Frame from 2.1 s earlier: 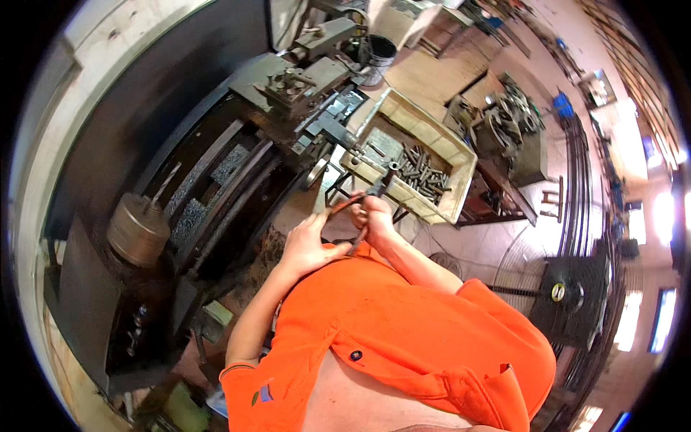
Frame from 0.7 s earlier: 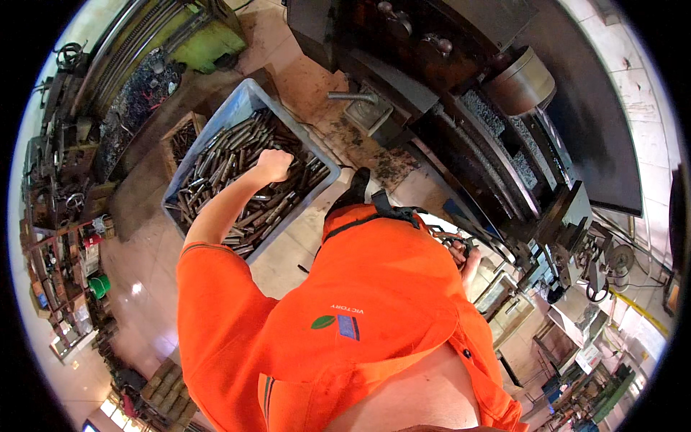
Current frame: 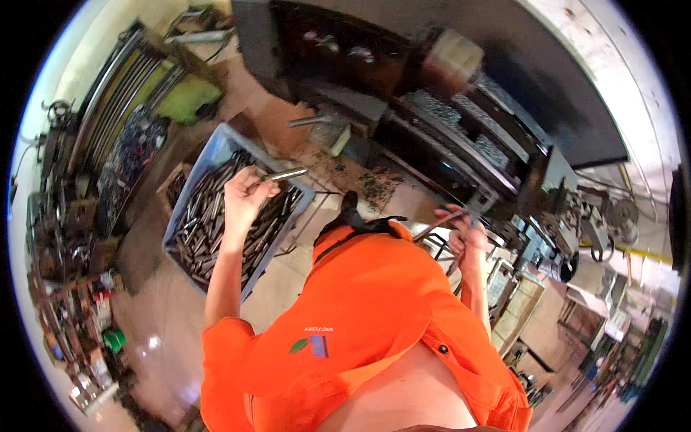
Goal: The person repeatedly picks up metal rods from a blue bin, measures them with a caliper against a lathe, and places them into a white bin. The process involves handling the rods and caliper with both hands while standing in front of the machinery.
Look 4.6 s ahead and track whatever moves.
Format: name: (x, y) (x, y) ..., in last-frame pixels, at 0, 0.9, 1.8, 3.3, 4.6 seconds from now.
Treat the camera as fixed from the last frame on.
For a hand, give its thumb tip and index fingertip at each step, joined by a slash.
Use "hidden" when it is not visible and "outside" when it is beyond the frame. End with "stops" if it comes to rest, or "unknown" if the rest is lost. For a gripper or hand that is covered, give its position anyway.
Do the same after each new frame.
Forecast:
long-handled metal pliers: (462, 214) (456, 200) (500, 185) (481, 125) (489, 124)
short metal rod: (284, 175) (452, 178) (518, 160) (485, 102) (484, 98)
left hand: (270, 181)/(269, 178) (442, 175)/(441, 168) (457, 231)/(470, 211) (467, 192)/(465, 183) (471, 186)/(467, 177)
right hand: (464, 222)/(450, 210) (438, 227)/(447, 222) (485, 179)/(490, 176) (468, 140)/(474, 138) (470, 131)/(471, 134)

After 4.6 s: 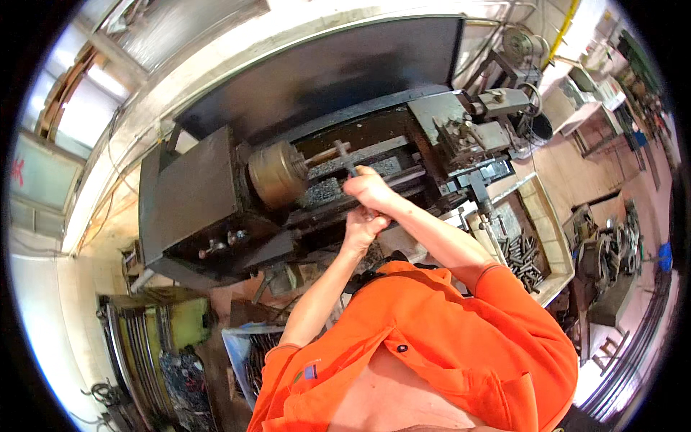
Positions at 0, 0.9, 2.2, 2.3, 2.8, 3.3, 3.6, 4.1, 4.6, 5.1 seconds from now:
long-handled metal pliers: (350, 166) (346, 167) (487, 265) (498, 269) (444, 256) (422, 246) (425, 245) (375, 255) (387, 244) (391, 233)
short metal rod: hidden hidden hidden hidden hidden hidden (290, 347) (336, 248) (365, 238) (368, 222)
left hand: (386, 219)/(378, 217) (382, 224)/(377, 212) (410, 276)/(412, 254) (380, 272)/(377, 253) (278, 333)/(273, 330) (304, 348)/(298, 349) (286, 352)/(286, 351) (330, 265)/(325, 253) (355, 251)/(353, 242) (357, 243)/(355, 229)
right hand: (346, 187)/(350, 185) (345, 188)/(351, 186) (486, 262)/(478, 260) (501, 267)/(493, 263) (467, 245)/(448, 250) (434, 238)/(420, 243) (431, 237)/(417, 244) (390, 280)/(380, 274) (395, 273)/(390, 264) (391, 258)/(392, 256)

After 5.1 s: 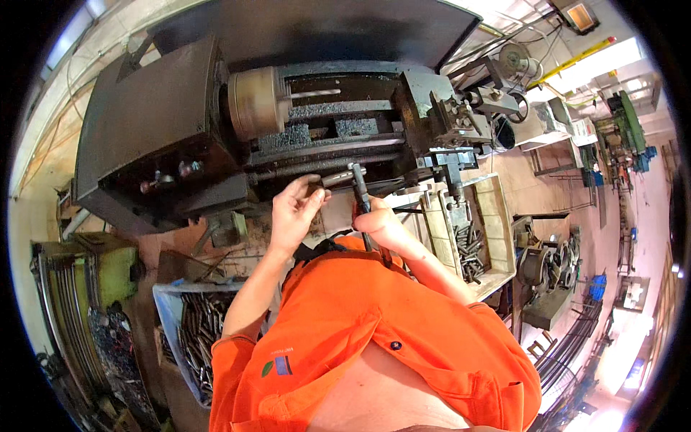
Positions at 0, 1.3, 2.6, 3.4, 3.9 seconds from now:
long-handled metal pliers: (362, 193) (353, 117) (346, 118) (342, 116) (323, 117)
short metal rod: (341, 177) (340, 98) (330, 100) (326, 99) (311, 100)
left hand: (327, 197)/(325, 182) (376, 180)/(373, 168) (366, 185)/(361, 178) (363, 184)/(354, 177) (351, 180)/(344, 175)
right hand: (358, 219)/(358, 218) (344, 140)/(349, 135) (334, 142)/(338, 139) (331, 141)/(334, 136) (318, 141)/(322, 140)

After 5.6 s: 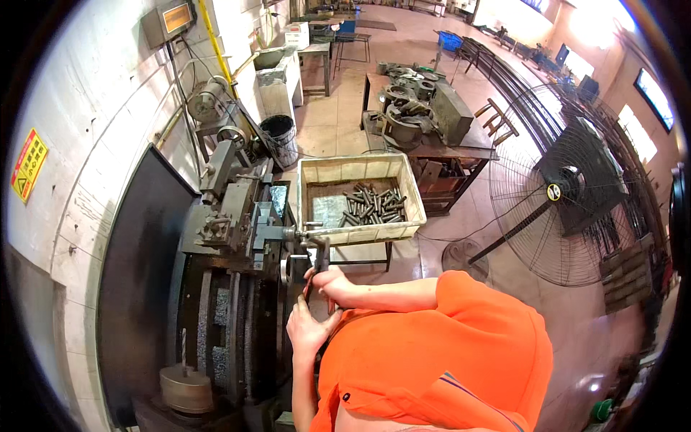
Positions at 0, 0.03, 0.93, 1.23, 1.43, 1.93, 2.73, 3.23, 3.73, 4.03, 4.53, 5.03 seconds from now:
long-handled metal pliers: (321, 266) (323, 264) (293, 309) (284, 319) (286, 317) (292, 310) (290, 313) (289, 305) (286, 311) (279, 354) (277, 362) (271, 349)
short metal rod: hidden hidden hidden hidden hidden hidden hidden hidden outside outside (269, 385) (256, 367)
left hand: (334, 313)/(303, 294) (335, 312)/(307, 293) outside outside (371, 431)/outside (360, 429)/(356, 431) outside (357, 428)/(352, 429) outside outside (277, 394)/(267, 392) (261, 379)/(253, 373)
right hand: (313, 280)/(304, 274) (318, 276)/(309, 272) (294, 301)/(289, 316) (283, 312)/(283, 325) (284, 310)/(284, 324) (290, 303)/(291, 316) (291, 307)/(293, 322) (291, 299)/(293, 314) (290, 304)/(288, 319) (301, 350)/(293, 362) (306, 363)/(301, 361) (297, 357)/(292, 352)

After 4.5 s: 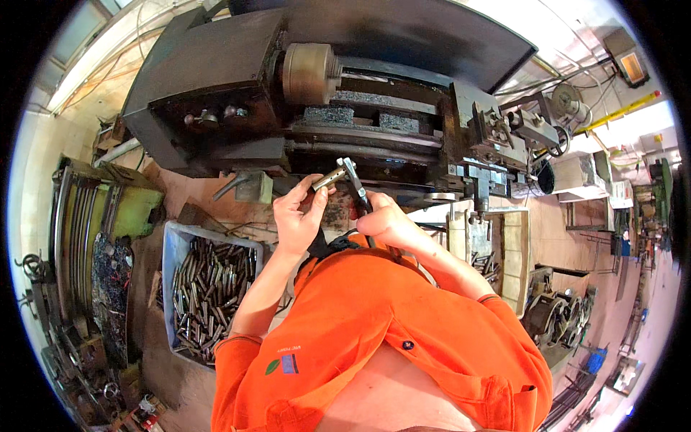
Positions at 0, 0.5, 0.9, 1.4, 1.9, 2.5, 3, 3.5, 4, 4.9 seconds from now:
long-handled metal pliers: (358, 189) (371, 182) (386, 176) (411, 133) (408, 113) (388, 112) (369, 107) (368, 104) (369, 102) (375, 102)
short metal rod: (331, 178) (350, 164) (370, 155) (405, 108) (398, 90) (377, 90) (356, 87) (357, 85) stops
left hand: (324, 190)/(324, 176) (341, 170)/(344, 160) (355, 167)/(357, 151) (398, 195)/(407, 179) (409, 172)/(412, 160) (394, 170)/(394, 160) (384, 168)/(383, 163) (383, 160)/(379, 158) (385, 164)/(381, 161) (390, 163)/(383, 156)
right hand: (360, 224)/(359, 217) (365, 212)/(366, 205) (374, 201)/(375, 190) (395, 145)/(401, 141) (394, 132)/(399, 124) (376, 131)/(381, 128) (363, 128)/(368, 122) (361, 124)/(367, 121) (362, 121)/(367, 123) (367, 119)/(370, 122)

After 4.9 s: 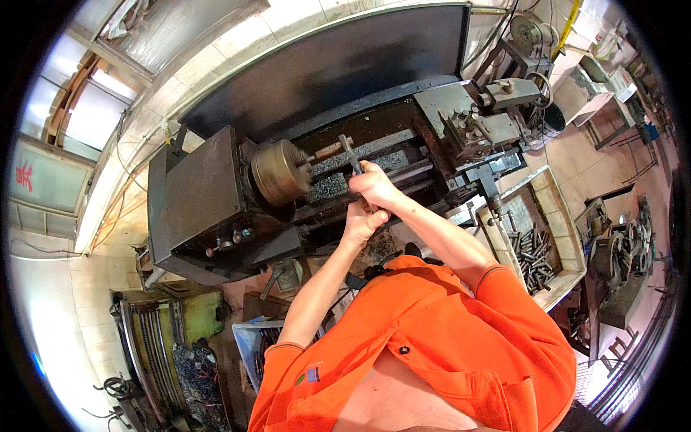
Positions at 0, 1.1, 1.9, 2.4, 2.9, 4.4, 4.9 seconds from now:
long-handled metal pliers: (353, 161) (527, 255) (439, 247) (437, 249) (389, 241) (397, 193) (391, 157)
short metal rod: hidden hidden hidden (281, 328) (299, 293) (387, 170) (379, 137)
left hand: (390, 212)/(384, 205) (396, 263)/(385, 252) (301, 330)/(295, 329) (295, 331)/(292, 327) (300, 300)/(300, 298) (410, 258)/(410, 239) (415, 219)/(416, 201)
right hand: (354, 180)/(359, 179) (539, 252)/(525, 245) (456, 235)/(438, 241) (449, 240)/(433, 246) (400, 265)/(384, 257) (390, 210)/(391, 203) (387, 180)/(386, 167)

